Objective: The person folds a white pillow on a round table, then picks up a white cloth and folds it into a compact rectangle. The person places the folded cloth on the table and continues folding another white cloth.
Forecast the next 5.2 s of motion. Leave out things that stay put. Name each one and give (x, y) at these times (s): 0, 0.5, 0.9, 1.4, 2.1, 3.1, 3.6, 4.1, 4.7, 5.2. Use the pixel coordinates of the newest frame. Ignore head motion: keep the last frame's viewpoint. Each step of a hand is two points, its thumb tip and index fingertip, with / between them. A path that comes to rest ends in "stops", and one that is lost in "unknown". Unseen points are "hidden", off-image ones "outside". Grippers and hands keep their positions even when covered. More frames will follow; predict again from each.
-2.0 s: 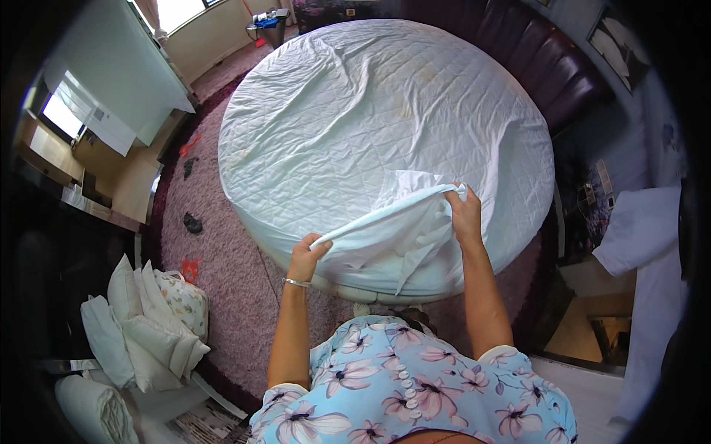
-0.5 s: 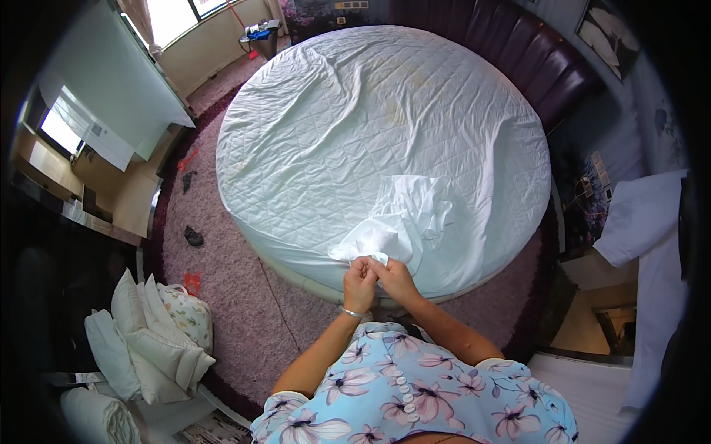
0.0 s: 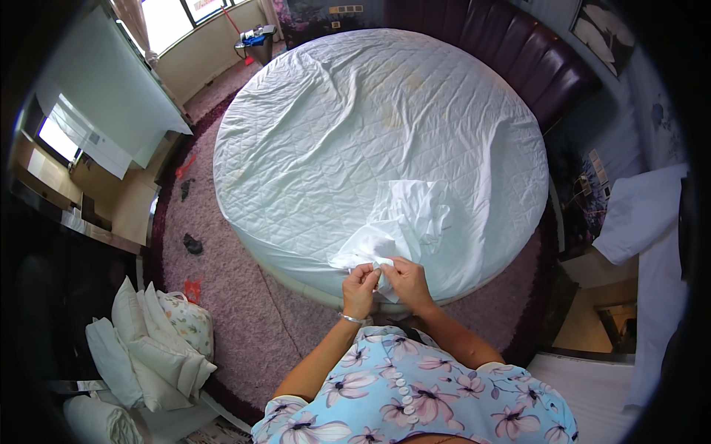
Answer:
white pillowcase: (374, 249) (376, 248) (377, 244) (379, 247) (382, 254) (411, 255) (415, 253) (391, 255) (360, 231) (361, 226)
left hand: (377, 271)/(378, 268) (375, 266)/(374, 264) (376, 270)/(373, 269) (382, 276)/(383, 269) (388, 285)/(387, 278) (365, 288)/(365, 282) (344, 288)/(333, 285) (298, 264)/(294, 260) (256, 253)/(253, 250) (255, 245)/(249, 237)
right hand: (386, 265)/(386, 267) (396, 244)/(405, 256) (384, 262)/(390, 268) (384, 268)/(392, 273) (414, 276)/(414, 275) (476, 209)/(466, 215) (491, 196)/(482, 200) (470, 205)/(464, 206) (463, 183)/(455, 186) (459, 156)/(453, 154)

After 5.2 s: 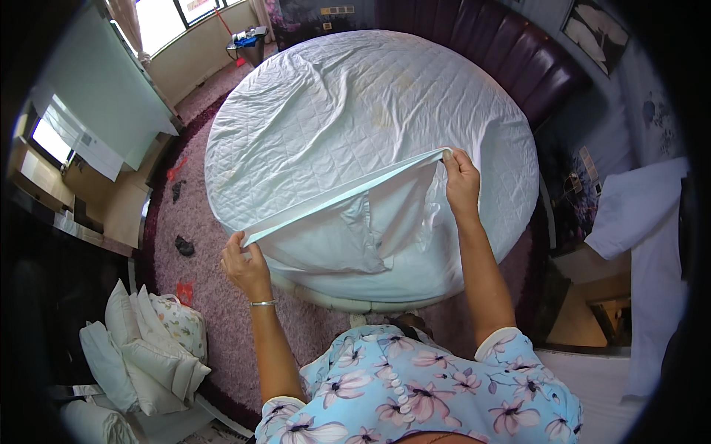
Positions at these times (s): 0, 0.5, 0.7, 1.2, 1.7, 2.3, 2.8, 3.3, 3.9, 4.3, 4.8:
white pillowcase: (351, 222) (346, 237) (355, 257) (367, 265) (356, 276) (352, 243) (352, 247) (384, 268) (407, 239) (425, 247) (431, 250)
left hand: (247, 244)/(241, 235) (276, 270)/(271, 262) (327, 251)/(320, 237) (364, 253)/(362, 255) (350, 255)/(352, 258) (242, 255)/(240, 248) (280, 270)/(280, 263) (280, 267)/(280, 270) (347, 256)/(349, 257) (386, 270)/(384, 268) (377, 268)/(376, 271)
right hand: (447, 153)/(441, 151) (405, 191)/(403, 187) (376, 225)/(374, 220) (377, 240)/(374, 237) (362, 259)/(355, 251) (457, 182)/(457, 184) (412, 222)/(410, 223) (462, 155)/(452, 154) (482, 126)/(476, 125) (480, 161)/(472, 161) (496, 169)/(490, 167)

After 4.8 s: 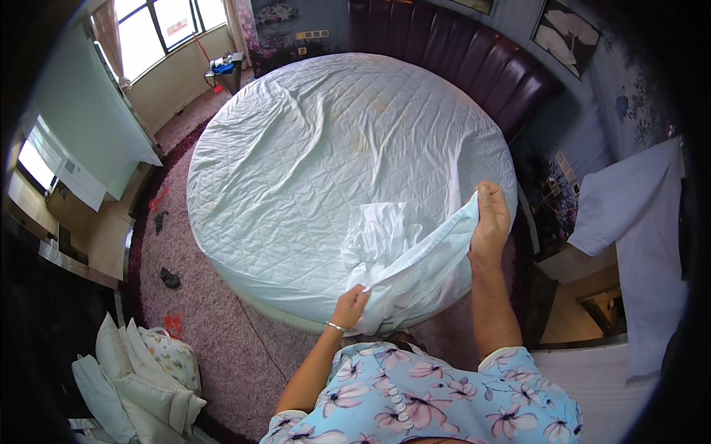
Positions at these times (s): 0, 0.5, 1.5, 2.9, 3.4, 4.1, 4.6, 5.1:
white pillowcase: (420, 273) (363, 298) (345, 293) (350, 285) (341, 284) (346, 288) (341, 281) (336, 280)
left hand: (367, 293)/(366, 296) (365, 289)/(363, 287) (359, 294)/(356, 285) (315, 295)/(313, 298) (336, 285)/(344, 289) (341, 291)/(340, 289) stops
right hand: (478, 191)/(472, 190) (373, 295)/(365, 281) (366, 293)/(353, 275) (389, 249)/(389, 245) (346, 286)/(345, 276) (357, 293)/(357, 274) (358, 291)/(358, 275) (356, 289)/(350, 267)

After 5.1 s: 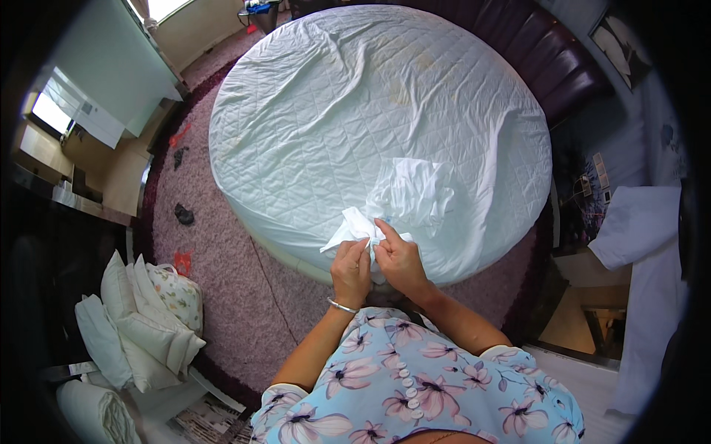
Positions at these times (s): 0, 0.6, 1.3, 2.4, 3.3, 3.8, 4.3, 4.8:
white pillowcase: (361, 234) (361, 234) (363, 233) (370, 248) (369, 234) (369, 243) (398, 257) (401, 263)
left hand: (365, 250)/(367, 239) (365, 247)/(367, 241) (358, 244)/(360, 240) (360, 245)/(365, 241) (319, 241)/(314, 240) (305, 242)/(301, 241) (382, 247)/(381, 234) (392, 254)/(386, 241)
right hand: (381, 247)/(378, 222) (382, 252)/(377, 221) (374, 253)/(369, 245) (376, 243)/(379, 236) (428, 169)/(436, 167) (421, 190)/(426, 191) (412, 219)/(417, 218) (412, 228)/(416, 225)

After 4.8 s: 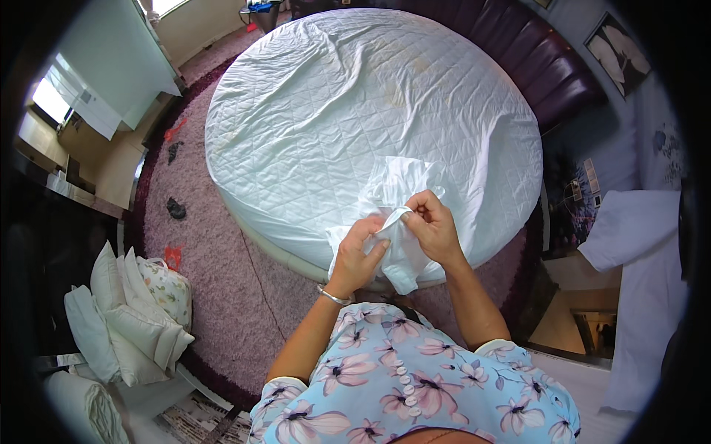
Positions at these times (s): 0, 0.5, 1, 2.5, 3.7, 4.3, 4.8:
white pillowcase: (394, 250) (394, 238) (397, 232) (427, 237) (366, 234) (387, 253) (384, 248)
left hand: (385, 242)/(380, 229) (369, 270)/(364, 267) (353, 276)/(350, 276) (329, 269)/(330, 265) (271, 243)/(261, 240) (377, 229)/(378, 223) (367, 224)/(368, 223)
right hand: (405, 214)/(409, 212) (435, 193)/(438, 192) (466, 188)/(470, 186) (511, 192)/(515, 189) (436, 195)/(437, 195) (389, 224)/(388, 222) (387, 225)/(383, 221)

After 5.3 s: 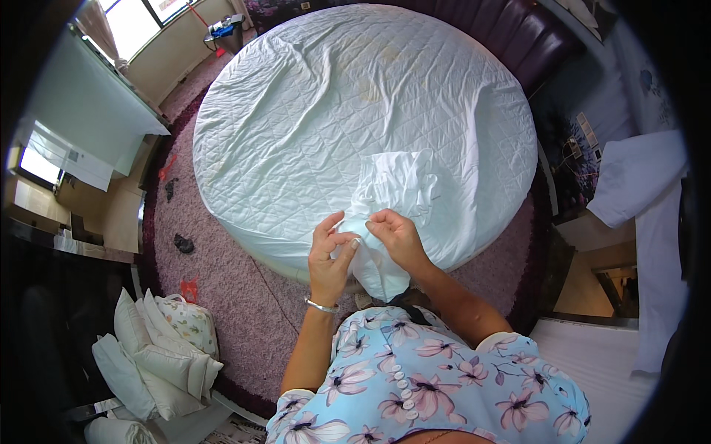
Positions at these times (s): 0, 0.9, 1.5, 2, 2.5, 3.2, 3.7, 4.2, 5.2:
white pillowcase: (372, 258) (372, 265) (360, 254) (338, 257) (320, 263) (302, 268) (311, 254) (303, 196) (312, 206)
left hand: (351, 239)/(351, 233) (353, 236)/(355, 234) (334, 232)/(336, 232) (304, 241)/(306, 243) (260, 252)/(263, 251) (229, 260)/(232, 265) (206, 252)/(211, 249) (222, 155)/(229, 155) (199, 189)/(204, 191)
right hand: (368, 226)/(366, 225) (365, 243)/(364, 239) (372, 253)/(369, 242) (364, 275)/(371, 266) (370, 286)/(370, 274) (364, 298)/(361, 288) (407, 227)/(412, 222) (320, 126)/(322, 123) (392, 123)/(391, 129)

